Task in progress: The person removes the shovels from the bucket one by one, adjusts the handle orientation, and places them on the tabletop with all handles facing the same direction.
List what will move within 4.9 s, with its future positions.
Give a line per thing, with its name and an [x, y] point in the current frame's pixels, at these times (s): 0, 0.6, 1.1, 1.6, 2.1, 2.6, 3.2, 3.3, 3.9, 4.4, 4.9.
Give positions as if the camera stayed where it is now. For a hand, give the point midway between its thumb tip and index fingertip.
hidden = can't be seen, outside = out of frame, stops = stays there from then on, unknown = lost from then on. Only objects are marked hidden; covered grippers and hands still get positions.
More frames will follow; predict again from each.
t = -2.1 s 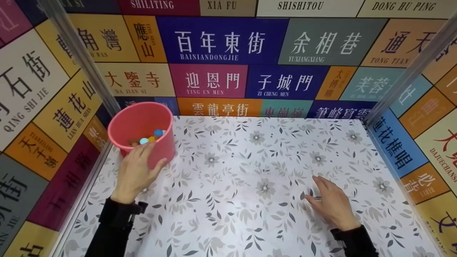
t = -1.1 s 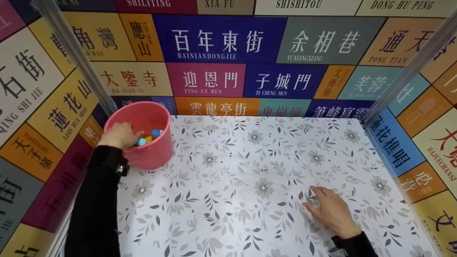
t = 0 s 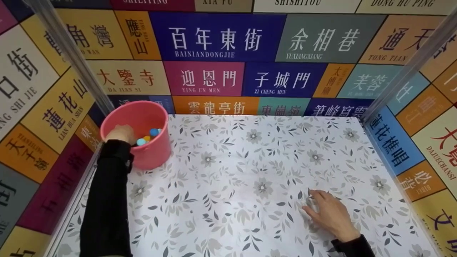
yellow shovel with wooden handle: hidden hidden hidden hidden hidden [135, 139] [125, 139] [124, 140] [119, 138] [125, 133] [153, 134]
left hand: [137, 136] [137, 131] [138, 129] [138, 130] [136, 129] [133, 129] [122, 134] [120, 135] [112, 137] [118, 136] [145, 141]
right hand: [310, 196] [310, 197] [311, 197] [311, 197] [311, 196] [310, 196] [311, 195] [311, 194] [311, 193] [311, 189] [303, 179]

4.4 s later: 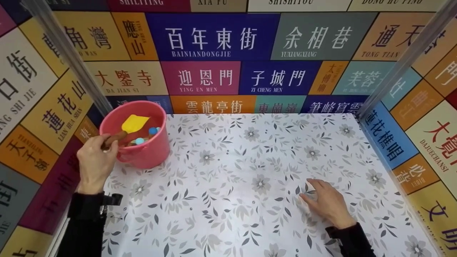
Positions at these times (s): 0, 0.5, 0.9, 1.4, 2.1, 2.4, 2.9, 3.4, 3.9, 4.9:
yellow shovel with wooden handle: [124, 132] [152, 132] [195, 144] [234, 159] [252, 171] [252, 171] [254, 170] [255, 176] [256, 178] [252, 164]
left hand: [117, 135] [144, 139] [189, 152] [228, 166] [246, 178] [245, 178] [244, 177] [252, 191] [253, 194] [253, 178]
right hand: [308, 184] [300, 174] [285, 165] [273, 152] [268, 154] [269, 153] [274, 151] [272, 154] [272, 155] [263, 164]

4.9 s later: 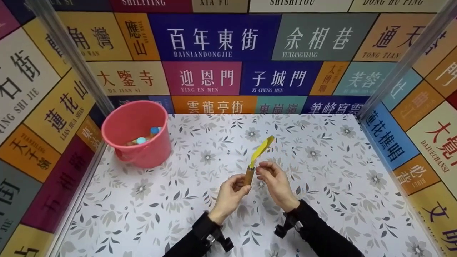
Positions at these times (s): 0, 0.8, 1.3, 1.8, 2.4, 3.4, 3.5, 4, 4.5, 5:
yellow shovel with wooden handle: [253, 163] [257, 165] [256, 165] [277, 157] [315, 166] [340, 172] stops
left hand: [254, 178] [259, 181] [260, 181] [244, 172] [188, 182] [175, 191] [175, 192] [176, 192] [178, 190] [175, 176]
right hand: [264, 164] [258, 167] [258, 166] [276, 157] [317, 167] [343, 176] [343, 176] [342, 176] [343, 173] [329, 164]

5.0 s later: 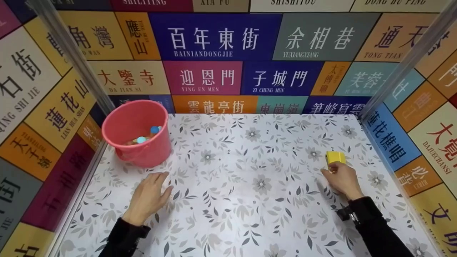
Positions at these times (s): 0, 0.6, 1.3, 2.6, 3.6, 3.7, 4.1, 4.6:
left hand: [174, 176] [159, 132] [156, 125] [159, 130] [153, 124] [152, 124] [148, 120] [146, 117]
right hand: [330, 165] [305, 179] [294, 194] [291, 195] [293, 193] stops

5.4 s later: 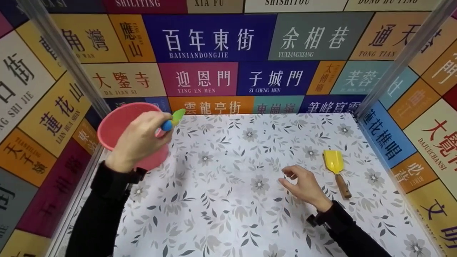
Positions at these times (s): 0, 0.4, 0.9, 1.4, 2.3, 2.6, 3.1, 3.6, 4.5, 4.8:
green trowel with blue-capped yellow handle: [174, 120] [215, 146] [241, 170] [249, 179] [258, 169] [255, 169] [255, 170] [257, 167] [278, 166] [285, 166]
left hand: [177, 123] [221, 153] [250, 184] [259, 198] [245, 176] [251, 184] [255, 191] [259, 188] unknown
right hand: [286, 172] [275, 165] [263, 158] [259, 161] [275, 148] [273, 149] stops

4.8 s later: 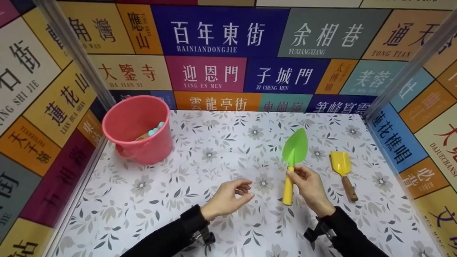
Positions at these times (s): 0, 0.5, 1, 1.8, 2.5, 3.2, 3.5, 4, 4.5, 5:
green trowel with blue-capped yellow handle: [291, 166] [314, 163] [320, 167] [320, 176] [320, 177] [321, 179] [321, 172] stops
left hand: [256, 185] [212, 174] [189, 184] [183, 189] [183, 190] [183, 188] [182, 186] [183, 183] [185, 178] [185, 167]
right hand: [292, 167] [310, 157] [317, 165] [319, 174] [320, 176] [321, 173] [322, 168] [315, 166] [303, 173] [298, 179]

